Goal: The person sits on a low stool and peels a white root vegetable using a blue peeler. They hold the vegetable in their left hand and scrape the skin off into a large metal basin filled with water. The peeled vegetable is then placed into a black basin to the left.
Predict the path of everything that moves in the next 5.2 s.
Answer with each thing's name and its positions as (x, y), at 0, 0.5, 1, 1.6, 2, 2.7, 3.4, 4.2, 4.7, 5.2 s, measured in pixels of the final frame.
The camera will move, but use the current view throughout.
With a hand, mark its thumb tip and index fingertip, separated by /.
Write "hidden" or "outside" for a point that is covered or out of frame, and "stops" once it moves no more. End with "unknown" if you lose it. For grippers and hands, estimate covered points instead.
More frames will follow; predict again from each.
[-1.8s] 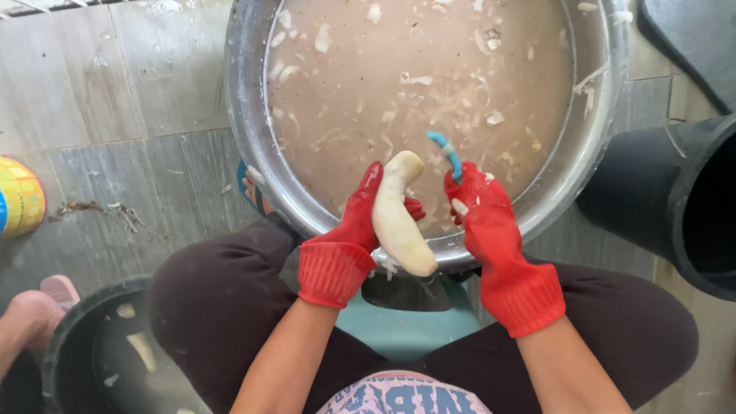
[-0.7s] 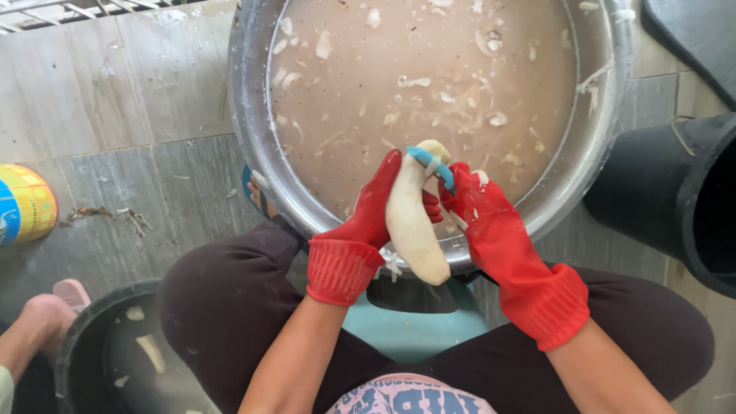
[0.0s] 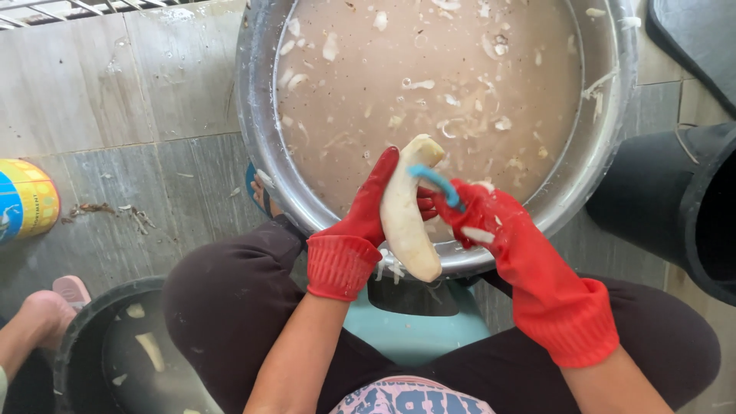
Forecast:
white root vegetable: (401, 212) (423, 222) (416, 212) (417, 223) (427, 221) (425, 229) (417, 222) (389, 174) (419, 168) (402, 128)
blue peeler: (444, 186) (447, 183) (464, 162) (474, 157) (458, 158) (464, 163) (449, 163) (456, 177) (504, 153) (486, 102)
left hand: (386, 153)/(427, 184) (400, 151)/(434, 185) (407, 160)/(452, 202) (416, 165)/(446, 201) (432, 170)/(428, 163) (432, 173)/(422, 169) (417, 171)/(412, 165) (408, 156)/(376, 161) (430, 142)/(412, 118) (397, 88)/(396, 94)
right hand: (461, 219)/(462, 192) (442, 218)/(451, 198) (487, 197)/(479, 190) (468, 204)/(482, 175) (445, 195)/(445, 181) (460, 181)/(462, 195) (449, 190)/(444, 191) (440, 193)/(443, 203) (469, 142)/(453, 144) (484, 112)/(487, 129)

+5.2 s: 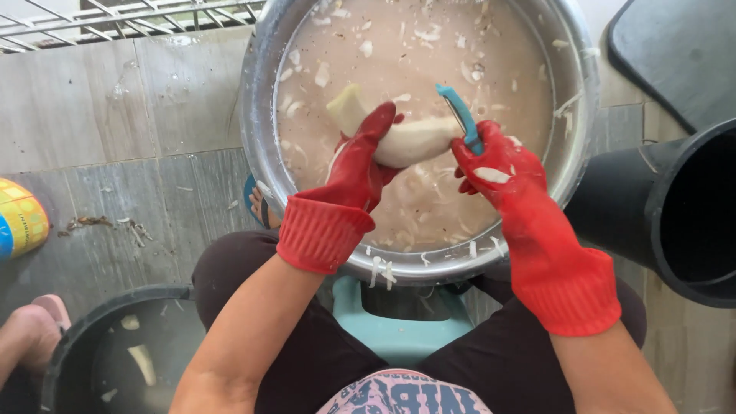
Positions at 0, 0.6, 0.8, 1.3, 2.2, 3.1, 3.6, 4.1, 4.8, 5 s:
white root vegetable: (393, 141) (392, 107) (389, 114) (389, 114) (376, 139) (370, 132) (421, 153) (405, 201) (398, 212) (397, 212)
blue peeler: (466, 120) (423, 113) (473, 95) (427, 106) (478, 113) (472, 141) (490, 127) (479, 135) (416, 180) (447, 152)
left hand: (389, 107)/(388, 113) (385, 80)/(381, 88) (380, 83)/(366, 92) (405, 111)/(391, 97) (377, 115)/(359, 101) (357, 114)/(350, 93) (381, 135)/(407, 120) (428, 197)/(427, 175) (409, 211)/(417, 207) (420, 205)/(420, 185)
right hand: (464, 128)/(468, 143) (435, 159)/(424, 135) (463, 126)/(460, 141) (432, 156)/(422, 154) (450, 106)/(426, 114) (454, 171)/(448, 176) (461, 120)/(443, 121) (448, 150)/(451, 160) (438, 207)/(428, 213) (446, 176)/(450, 193)

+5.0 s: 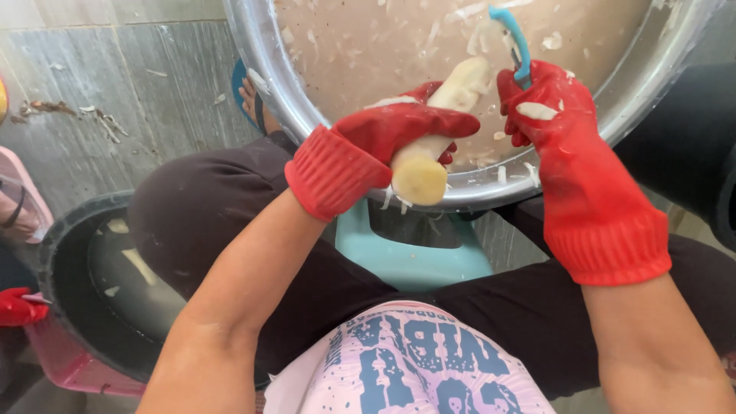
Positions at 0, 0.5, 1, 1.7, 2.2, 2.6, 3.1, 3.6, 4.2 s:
white root vegetable: (437, 131) (445, 121) (460, 118) (473, 133) (442, 162) (456, 141) (452, 102) (476, 90) (470, 124)
blue peeler: (520, 48) (490, 71) (524, 47) (542, 45) (492, 110) (551, 61) (478, 98) (512, 71) (509, 105)
left hand: (476, 125)/(470, 96) (487, 103)/(476, 97) (502, 95)/(490, 70) (505, 103)/(512, 103) (479, 105)/(448, 99) (516, 131)/(511, 109) (490, 95)/(499, 60) (507, 118)/(499, 84) (512, 60)/(518, 52)
right hand: (510, 86)/(511, 110) (491, 116)/(474, 98) (517, 99)/(509, 99) (529, 104)/(526, 115) (550, 132)/(523, 105) (528, 91)/(524, 125) (506, 130)/(504, 127) (523, 139)/(512, 123) (486, 101)/(471, 114)

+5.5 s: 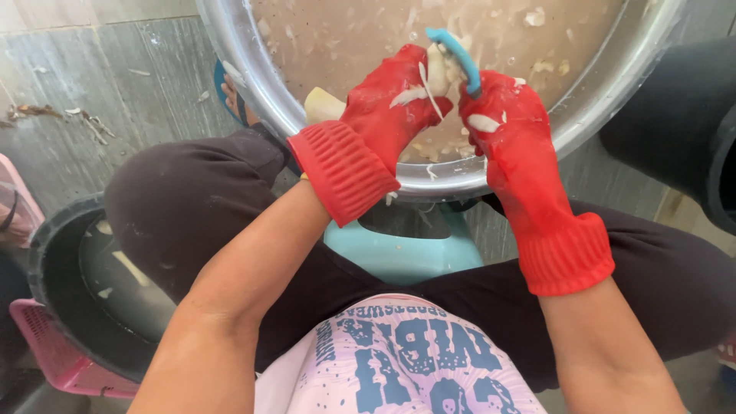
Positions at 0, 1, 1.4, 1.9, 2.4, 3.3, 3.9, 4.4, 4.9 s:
white root vegetable: (414, 92) (448, 88) (446, 88) (434, 105) (439, 103) (440, 90) (419, 75) (399, 102) (412, 72)
blue peeler: (465, 61) (512, 36) (507, 37) (497, 41) (528, 41) (523, 40) (478, 72) (430, 126) (474, 117)
left hand: (446, 87)/(431, 89) (485, 92)/(474, 48) (487, 88)/(469, 42) (486, 70)/(486, 66) (484, 68)/(480, 46) (471, 30)/(483, 41) (428, 5)/(437, 48) (398, 100)/(379, 90) (393, 19)/(414, 25)
right hand: (475, 117)/(472, 108) (503, 95)/(494, 80) (501, 101)/(486, 83) (485, 97)/(477, 79) (508, 74)/(498, 97) (514, 98)/(501, 97) (441, 84)/(444, 89) (407, 100)/(415, 122) (453, 104)/(444, 114)

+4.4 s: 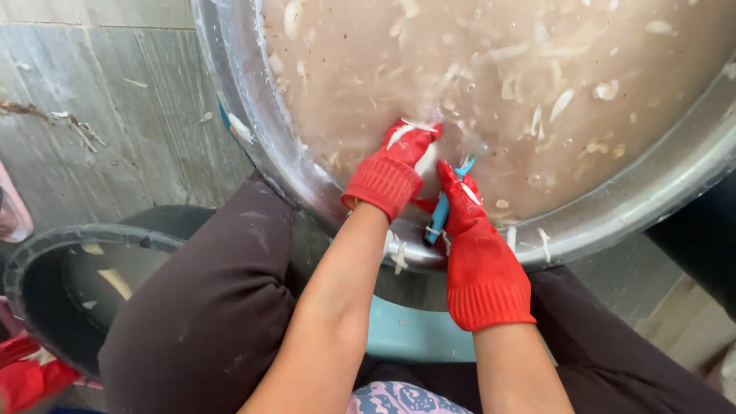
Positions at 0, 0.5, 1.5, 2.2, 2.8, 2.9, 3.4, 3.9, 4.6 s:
white root vegetable: (423, 161) (445, 150) (403, 269) (380, 287) (387, 272) (389, 268) (399, 270) (420, 300) (422, 289)
blue peeler: (453, 187) (507, 206) (528, 251) (426, 239) (476, 219) (455, 220) (425, 229) (454, 229) (539, 290)
left hand: (422, 160)/(402, 142) (433, 99)/(455, 99) (376, 274)/(366, 226) (358, 291)/(330, 234) (399, 248)/(363, 203) (399, 242)/(357, 197) (425, 265)/(385, 217) (448, 305)/(415, 256) (395, 241)/(430, 234)
right hand: (432, 159)/(436, 176) (486, 192)/(473, 193) (490, 236)/(479, 219) (426, 272)/(421, 266) (460, 240)/(444, 254) (451, 243)/(440, 246) (421, 253)/(412, 259) (452, 266)/(438, 272) (492, 266)/(470, 237)

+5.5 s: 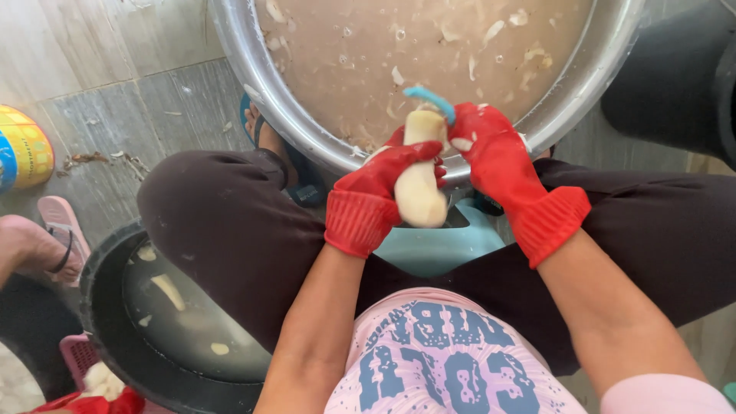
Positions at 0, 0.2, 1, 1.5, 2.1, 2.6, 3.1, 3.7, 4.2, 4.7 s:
white root vegetable: (419, 170) (411, 166) (419, 165) (421, 177) (418, 180) (411, 164) (418, 145) (412, 138) (404, 121) (394, 131)
blue peeler: (438, 102) (455, 88) (445, 104) (447, 105) (422, 130) (448, 87) (461, 73) (421, 89) (466, 90) (475, 116)
left hand: (437, 141)/(423, 126) (433, 141)/(420, 124) (451, 146)/(437, 127) (431, 143)/(424, 135) (436, 149)/(399, 131) (428, 127)/(415, 97) (436, 112)/(413, 79) (437, 103)/(414, 72) (429, 89)/(412, 86) (386, 110)/(414, 99)
right hand: (431, 114)/(431, 119) (438, 113)/(439, 118) (442, 137)/(452, 148) (463, 143)/(459, 142) (444, 154)/(436, 146) (454, 129)/(458, 146) (468, 125)/(462, 129) (441, 132)/(433, 113) (449, 118)/(457, 123) (451, 131)/(454, 134)

